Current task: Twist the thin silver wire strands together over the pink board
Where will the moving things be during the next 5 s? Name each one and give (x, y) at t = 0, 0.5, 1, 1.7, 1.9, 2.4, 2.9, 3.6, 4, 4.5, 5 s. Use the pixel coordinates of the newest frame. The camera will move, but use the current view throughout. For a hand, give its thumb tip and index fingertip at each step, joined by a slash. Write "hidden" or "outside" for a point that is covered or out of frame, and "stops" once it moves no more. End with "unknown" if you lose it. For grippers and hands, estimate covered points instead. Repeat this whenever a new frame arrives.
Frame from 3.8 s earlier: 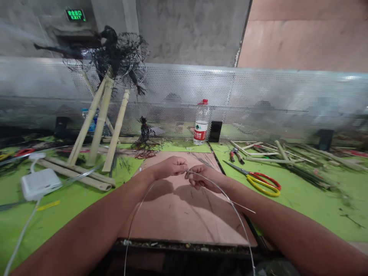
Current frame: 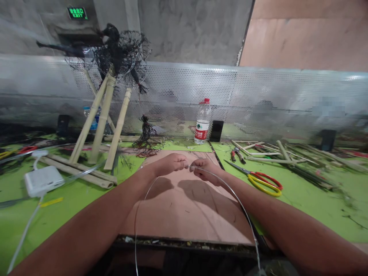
left hand: (190, 165)/(183, 169) (188, 173)/(187, 176) (187, 170)/(182, 171) (186, 164)/(182, 168) (189, 162)/(186, 167) (190, 164)/(184, 168) (190, 163)/(184, 167) (187, 170)/(187, 173) (185, 167)/(180, 169) (188, 167)/(186, 170) (191, 163)/(186, 169)
right hand: (192, 170)/(191, 172) (195, 169)/(194, 172) (195, 175)/(192, 175) (216, 141)/(216, 149) (206, 162)/(205, 162) (192, 176)/(189, 178) (192, 174)/(190, 176) (196, 164)/(195, 167) (192, 173)/(194, 175) (207, 149)/(209, 157) (194, 165)/(187, 175)

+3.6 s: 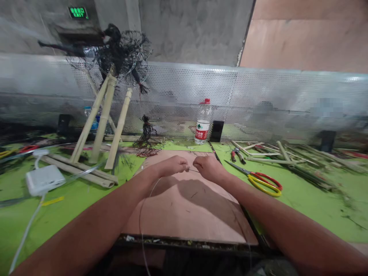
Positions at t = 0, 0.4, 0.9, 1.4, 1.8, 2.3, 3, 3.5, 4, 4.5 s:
left hand: (187, 169)/(187, 173) (185, 167)/(181, 169) (188, 167)/(186, 170) (192, 163)/(187, 169) (191, 162)/(186, 167) (191, 171)/(188, 175) (188, 168)/(182, 172) (186, 169)/(181, 171) (190, 164)/(186, 168) (192, 165)/(187, 169)
right hand: (196, 164)/(195, 167) (192, 173)/(194, 174) (208, 149)/(210, 157) (195, 164)/(188, 174) (192, 171)/(195, 173) (192, 169)/(193, 171) (194, 170)/(195, 172) (194, 180)/(198, 186) (199, 170)/(194, 173) (192, 172)/(191, 175)

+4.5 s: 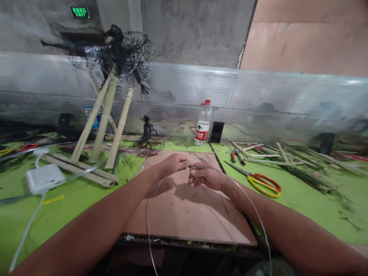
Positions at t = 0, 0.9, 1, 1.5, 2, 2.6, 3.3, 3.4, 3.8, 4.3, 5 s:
left hand: (193, 165)/(188, 169) (192, 175)/(188, 177) (191, 176)/(188, 177) (185, 172)/(180, 172) (191, 169)/(188, 172) (192, 166)/(188, 171) (189, 173)/(187, 176) (188, 174)/(187, 176) (186, 172)/(183, 173) (186, 168)/(182, 169) (190, 168)/(186, 171)
right hand: (192, 173)/(192, 176) (195, 170)/(194, 172) (196, 171)/(197, 173) (190, 174)/(193, 177) (206, 158)/(206, 162) (194, 175)/(192, 177) (196, 172)/(191, 174) (196, 170)/(192, 172) (193, 171)/(195, 173) (201, 156)/(197, 165) (192, 175)/(189, 178)

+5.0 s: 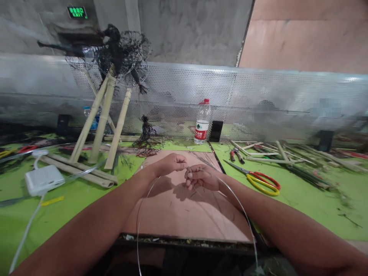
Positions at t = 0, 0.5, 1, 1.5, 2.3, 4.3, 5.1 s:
left hand: (189, 167)/(185, 171) (187, 166)/(184, 169) (187, 175)/(185, 177) (184, 174)/(180, 174) (192, 174)/(188, 177) unknown
right hand: (191, 175)/(187, 178) (192, 174)/(190, 174) (195, 169)/(194, 169) (191, 176)/(191, 176) (191, 175)/(193, 179) (176, 224)/(170, 218) (189, 171)/(193, 173)

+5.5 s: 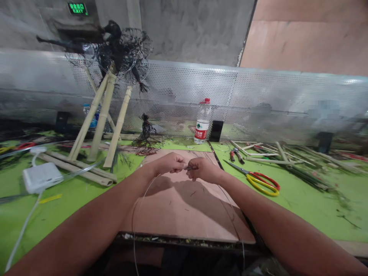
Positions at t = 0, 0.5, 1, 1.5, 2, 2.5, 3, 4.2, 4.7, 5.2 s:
left hand: (188, 167)/(183, 171) (189, 167)/(183, 170) (187, 169)/(180, 170) (187, 170)/(182, 171) (188, 171)/(183, 174) (185, 173)/(183, 176) (182, 171)/(176, 169) (186, 170)/(182, 172) (187, 171)/(182, 174) (187, 175)/(184, 178)
right hand: (189, 175)/(191, 174) (188, 175)/(192, 175) (189, 174)/(191, 175) (188, 175)/(191, 173) (194, 174)/(192, 175) (195, 170)/(192, 170) (189, 174)/(190, 177) (189, 172)/(193, 174) stops

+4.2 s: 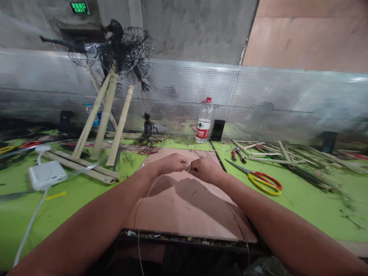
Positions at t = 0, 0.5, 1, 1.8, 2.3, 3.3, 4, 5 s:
right hand: (191, 171)/(194, 173) (191, 169)/(189, 172) (193, 171)/(197, 173) (192, 172)/(197, 178) (192, 171)/(191, 177) (192, 162)/(189, 173) (195, 170)/(192, 173) (198, 162)/(195, 170)

